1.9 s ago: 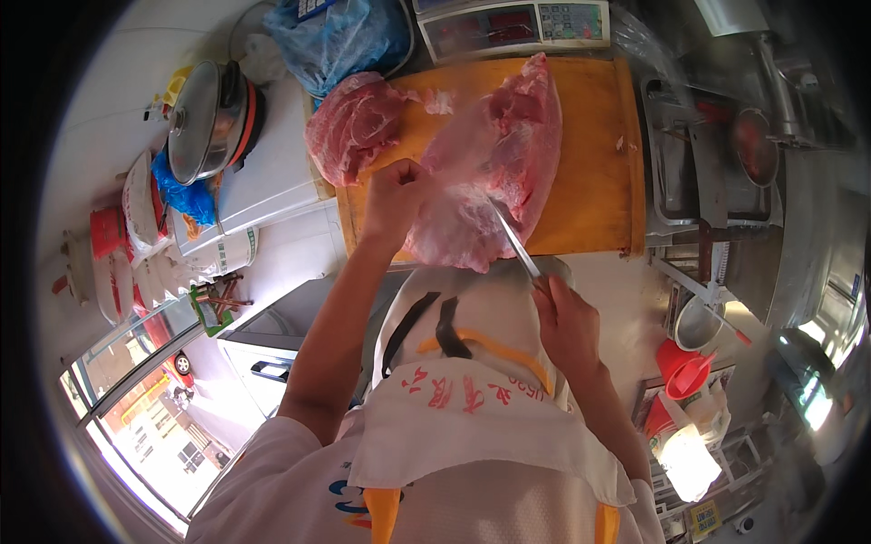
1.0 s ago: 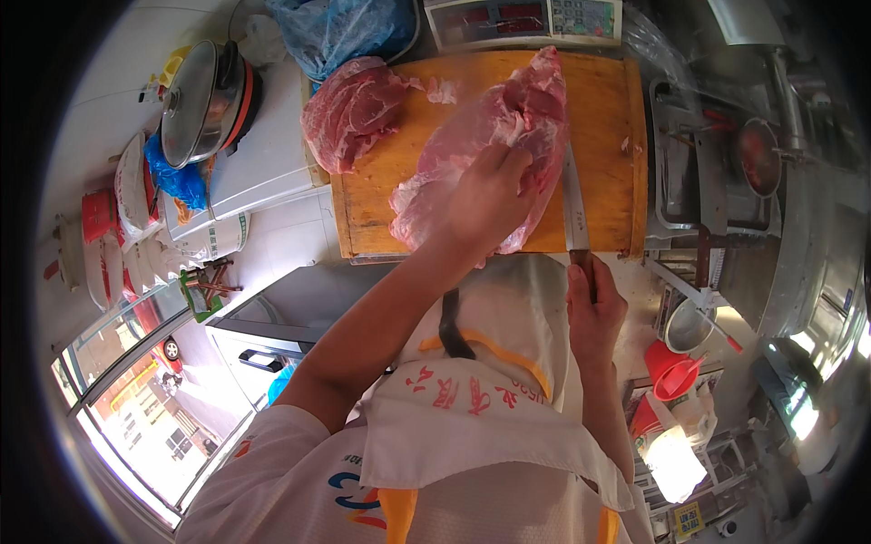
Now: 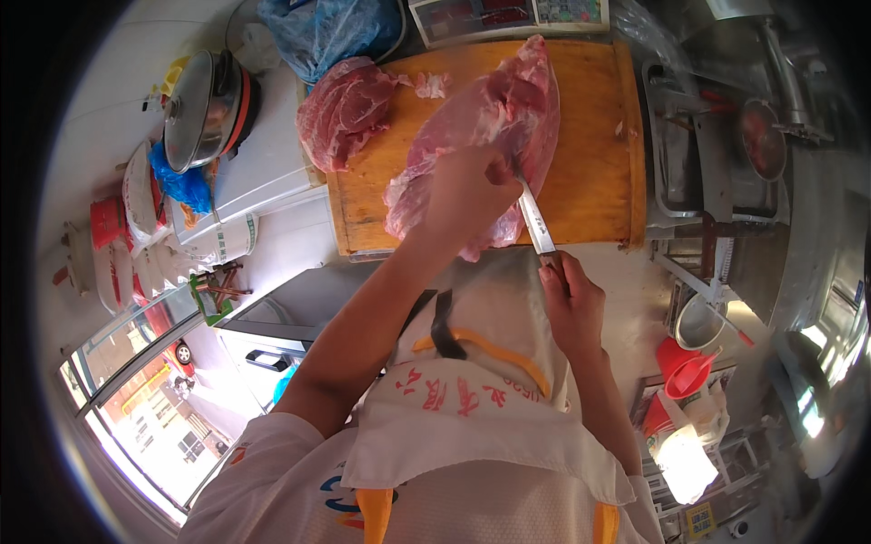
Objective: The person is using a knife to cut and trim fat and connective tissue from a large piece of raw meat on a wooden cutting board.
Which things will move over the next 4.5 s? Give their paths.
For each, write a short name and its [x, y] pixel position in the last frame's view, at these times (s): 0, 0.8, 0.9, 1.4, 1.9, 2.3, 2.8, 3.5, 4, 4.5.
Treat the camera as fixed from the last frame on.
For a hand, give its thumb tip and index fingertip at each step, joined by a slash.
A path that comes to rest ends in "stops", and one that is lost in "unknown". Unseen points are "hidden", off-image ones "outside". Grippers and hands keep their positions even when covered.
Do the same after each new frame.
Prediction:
knife with wooden handle: [540, 237] [558, 245] [570, 221] [579, 221] [560, 197] [543, 199] [538, 214] [540, 214] [565, 228] [563, 215]
left hand: [505, 182]/[502, 177] [492, 206]/[493, 195] [487, 195]/[487, 181] [513, 172]/[504, 161] [502, 169]/[495, 165] [496, 166]/[492, 163] [493, 175]/[488, 174] [477, 194]/[472, 195] [485, 172]/[479, 168] [497, 167]/[483, 164]
right hand: [548, 265]/[553, 269] [565, 277]/[573, 263] [573, 265]/[580, 252] [573, 264]/[579, 256] [571, 239]/[573, 226] [563, 235]/[565, 227] [558, 252]/[560, 246] [559, 257]/[562, 246] [580, 268]/[580, 258] [576, 256]/[577, 247]

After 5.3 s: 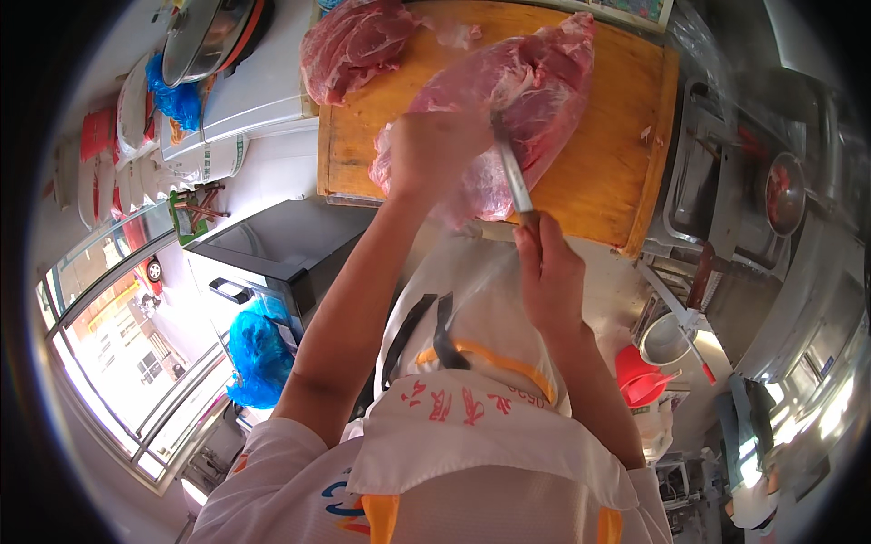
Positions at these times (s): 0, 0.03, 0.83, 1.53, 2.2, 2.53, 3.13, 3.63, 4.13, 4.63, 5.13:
knife with wooden handle: [520, 192] [518, 201] [502, 222] [503, 193] [496, 221] [485, 231] [492, 180] [493, 205] [567, 194] [552, 186] [508, 196]
left hand: [480, 133]/[470, 138] [479, 133]/[471, 139] [453, 140]/[451, 148] [439, 141]/[436, 148] [426, 136]/[420, 147] [424, 141]/[425, 144] [427, 148]/[427, 153] [420, 160]/[417, 166] [455, 127]/[452, 116] [475, 123]/[461, 116] [456, 142]/[450, 133]
right hand: [525, 240]/[532, 231] [524, 247]/[530, 237] [507, 260]/[516, 255] [503, 243]/[511, 240] [493, 265]/[502, 261] [490, 262]/[497, 256] [492, 231]/[499, 229] [500, 241]/[507, 235] [564, 239]/[567, 230] [556, 233]/[556, 223] [520, 233]/[527, 230]

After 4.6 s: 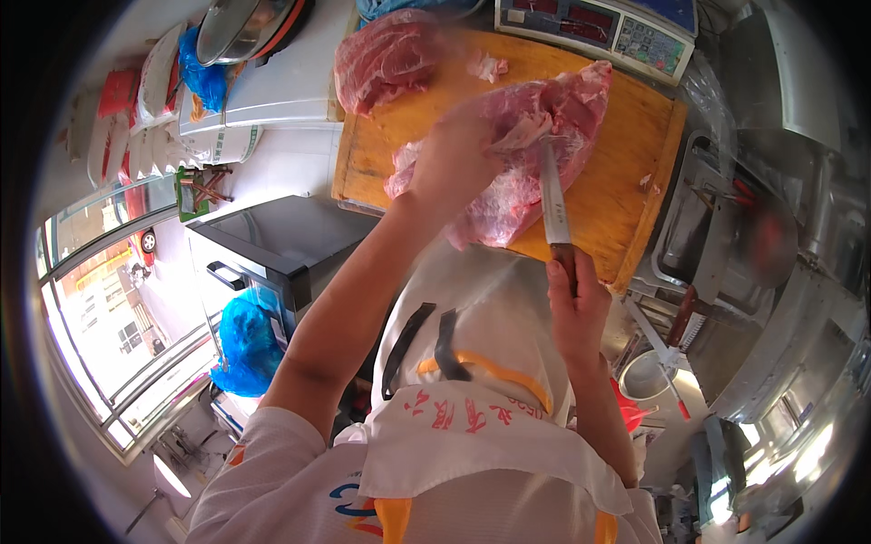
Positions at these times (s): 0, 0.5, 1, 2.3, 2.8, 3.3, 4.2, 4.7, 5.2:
knife with wooden handle: [555, 222] [514, 225] [519, 238] [516, 194] [517, 212] [527, 227] [531, 230] [573, 206] [560, 182]
left hand: [493, 155]/[481, 147] [473, 170]/[469, 160] [459, 183]/[451, 180] [474, 159]/[468, 158] [471, 168]/[464, 169] [465, 177]/[455, 180] [452, 198]/[444, 189] [474, 190]/[462, 176] [508, 152]/[504, 147]
right hand: [554, 265]/[554, 255] [520, 261]/[527, 259] [531, 269]/[537, 263] [528, 237]/[532, 226] [534, 244]/[538, 239] [544, 254]/[548, 244] [546, 266]/[550, 256] [578, 260]/[581, 248] [565, 229]/[571, 212]

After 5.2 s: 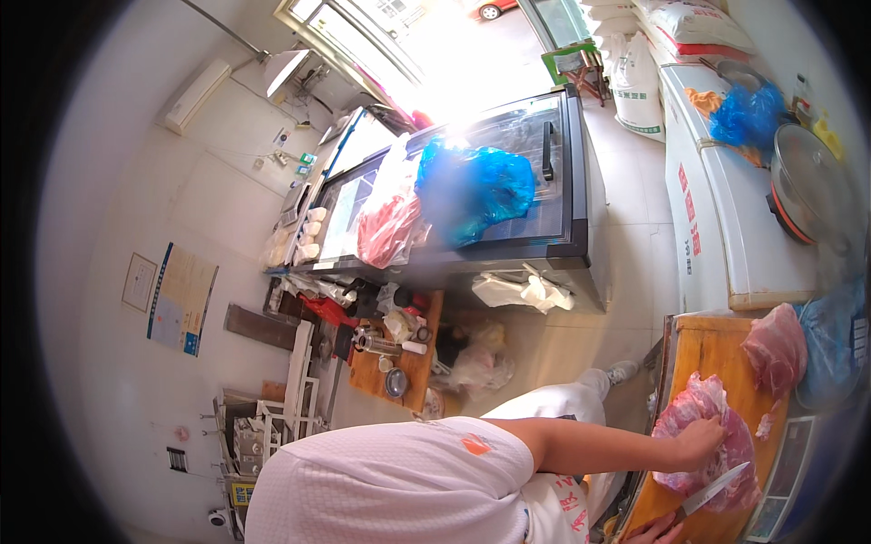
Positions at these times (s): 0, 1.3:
knife with wooden handle: [700, 498] [672, 484]
left hand: [708, 447]/[711, 442] [702, 420]/[698, 421]
right hand: [673, 512]/[676, 507] [654, 500]/[653, 501]

